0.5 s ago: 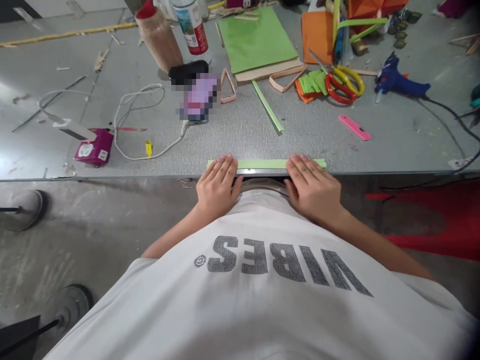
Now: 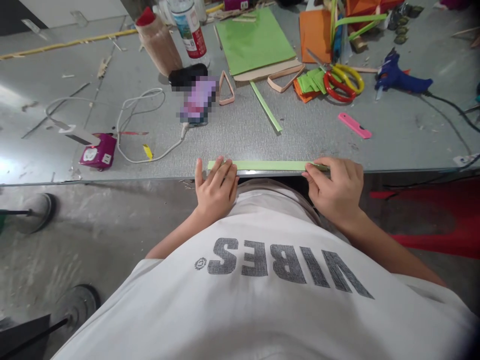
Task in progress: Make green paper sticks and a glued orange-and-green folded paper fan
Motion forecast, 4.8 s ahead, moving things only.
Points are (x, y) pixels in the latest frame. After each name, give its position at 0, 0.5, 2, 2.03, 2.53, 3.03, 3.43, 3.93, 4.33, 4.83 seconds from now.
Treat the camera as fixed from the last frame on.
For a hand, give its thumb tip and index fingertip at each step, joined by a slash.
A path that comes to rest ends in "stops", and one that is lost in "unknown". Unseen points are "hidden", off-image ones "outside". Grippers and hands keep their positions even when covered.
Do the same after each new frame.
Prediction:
folded light green paper strip: (268, 166) (269, 167) (260, 166) (258, 165) (264, 162) (263, 163) (262, 163) (250, 167) (247, 169) (246, 166)
left hand: (234, 179)/(238, 168) (231, 165)/(232, 170) (220, 178)/(218, 169) (216, 177)/(214, 171) (213, 102)/(187, 87) (212, 108)/(190, 95) (213, 109)/(191, 95) (213, 109)/(191, 95) (218, 109)/(205, 86) (215, 110)/(205, 91)
right hand: (307, 173)/(304, 170) (312, 163)/(310, 170) (299, 180)/(301, 162) (299, 179)/(302, 163) (297, 163)/(302, 165) (298, 161)/(303, 169) (299, 163)/(302, 166) (289, 165)/(287, 166) (288, 160)/(286, 166) (287, 161)/(285, 166)

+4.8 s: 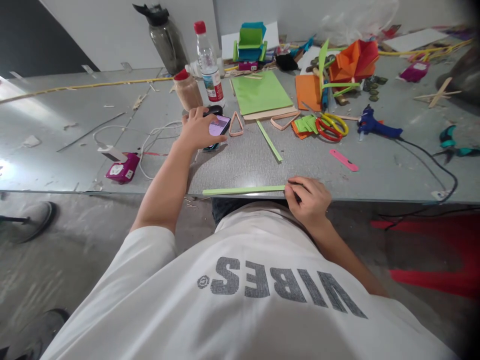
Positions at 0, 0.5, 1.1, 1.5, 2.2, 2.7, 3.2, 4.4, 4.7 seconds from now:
folded light green paper strip: (251, 189) (250, 189) (252, 199) (277, 190) (305, 148) (318, 163) (293, 170) (264, 123) (259, 124)
left hand: (227, 141)/(220, 126) (225, 141)/(220, 125) (238, 149)/(242, 145) (248, 193)/(250, 191) (246, 175)/(246, 173) (266, 183)/(262, 180) (250, 179)/(247, 171) (267, 121)/(262, 120) (264, 118)/(255, 122)
right hand: (287, 187)/(285, 191) (287, 186)/(285, 191) (283, 197)/(284, 196) (300, 188)/(302, 188) (306, 169)/(320, 153) (290, 170)/(287, 170) (333, 156)/(330, 157) (380, 138)/(391, 128) (379, 123)/(385, 124)

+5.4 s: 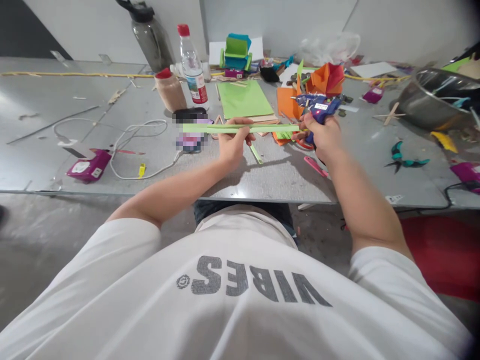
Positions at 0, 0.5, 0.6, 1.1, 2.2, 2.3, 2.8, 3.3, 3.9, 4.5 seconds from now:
folded light green paper strip: (241, 129) (232, 133) (231, 134) (229, 133) (222, 135) stops
blue hot glue gun: (319, 107) (306, 118) (303, 120) (305, 116) (286, 136) (286, 137) (288, 136) (289, 132) (300, 125) (318, 131)
left hand: (253, 123)/(249, 127) (266, 131)/(261, 131) (267, 134)/(263, 133) (256, 130)/(251, 130) (256, 120)/(248, 127) (256, 120)/(248, 126) (256, 120)/(247, 124) (252, 122)/(245, 127) (251, 117)/(242, 125) (255, 117)/(245, 126)
right hand: (298, 108)/(304, 118) (277, 132)/(291, 125) (275, 135)/(289, 126) (290, 116)/(290, 130) (281, 135)/(281, 152) (281, 135)/(282, 153) (282, 133)/(284, 152) (286, 130)/(287, 151) (293, 122)/(295, 142) unknown

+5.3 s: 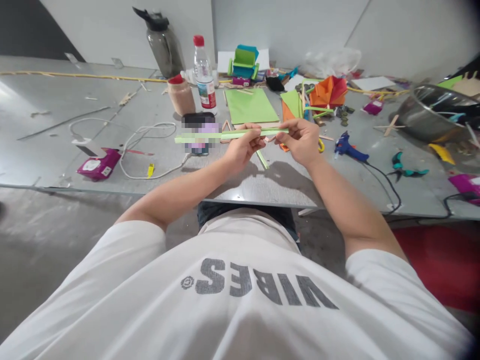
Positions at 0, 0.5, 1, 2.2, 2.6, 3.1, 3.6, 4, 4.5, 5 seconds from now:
folded light green paper strip: (232, 135) (235, 135) (232, 138) (226, 152) (222, 145) (224, 147) (228, 144) (218, 150) (217, 125) (243, 132)
left hand: (262, 128)/(255, 131) (269, 119)/(259, 135) (273, 122)/(260, 137) (281, 145)/(268, 146) (276, 145)/(267, 145) (274, 144)/(266, 145) (272, 139)/(265, 142) (276, 151)/(269, 145) (279, 150)/(264, 145) (262, 129)/(256, 129)
right hand: (274, 138)/(279, 130) (276, 134)/(284, 133) (285, 131)/(284, 128) (276, 134)/(277, 142) (270, 136)/(278, 143) (273, 136)/(283, 145) (287, 117)/(289, 137) (265, 137)/(272, 148) (260, 143)/(272, 150) (282, 136)/(292, 139)

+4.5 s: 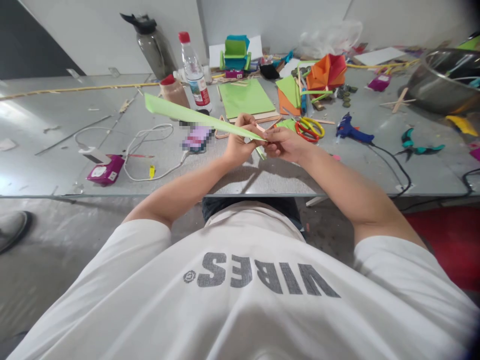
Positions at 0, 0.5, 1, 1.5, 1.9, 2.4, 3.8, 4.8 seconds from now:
folded light green paper strip: (208, 121) (235, 125) (242, 119) (239, 119) (236, 119) (235, 119) (236, 121) (236, 123)
blue hot glue gun: (352, 131) (352, 131) (352, 131) (346, 123) (322, 91) (287, 114) hidden (287, 121)
left hand: (273, 139)/(258, 136) (252, 120)/(247, 120) (242, 115)/(236, 116) (240, 114)/(233, 120) (240, 115)/(229, 119) (238, 116)/(229, 119) (243, 116)/(233, 121) (246, 118)/(236, 122)
right hand: (253, 134)/(266, 140) (276, 125)/(287, 126) (340, 108)/(336, 105) (350, 135)/(350, 129) (312, 99)/(312, 108) (285, 118)/(288, 130) unknown

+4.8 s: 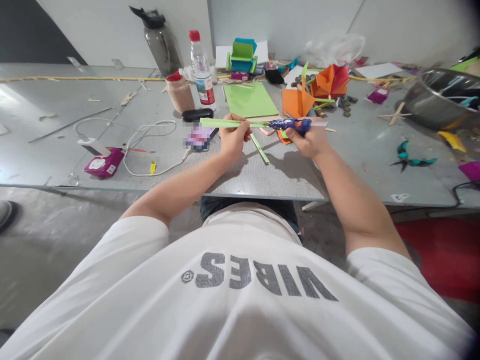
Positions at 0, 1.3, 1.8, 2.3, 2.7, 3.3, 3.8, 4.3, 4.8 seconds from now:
blue hot glue gun: (294, 125) (299, 121) (372, 96) (368, 113) (363, 132) stops
left hand: (252, 119)/(241, 123) (255, 121)/(245, 125) (255, 123)/(248, 125) (256, 124)/(252, 126) (253, 122)/(249, 125) (258, 120)/(251, 127) (257, 120)/(250, 126) (258, 124)/(252, 128) (262, 124)/(255, 130)
right hand: (283, 129)/(297, 137) (289, 127)/(297, 134) (355, 99)/(362, 101) unknown

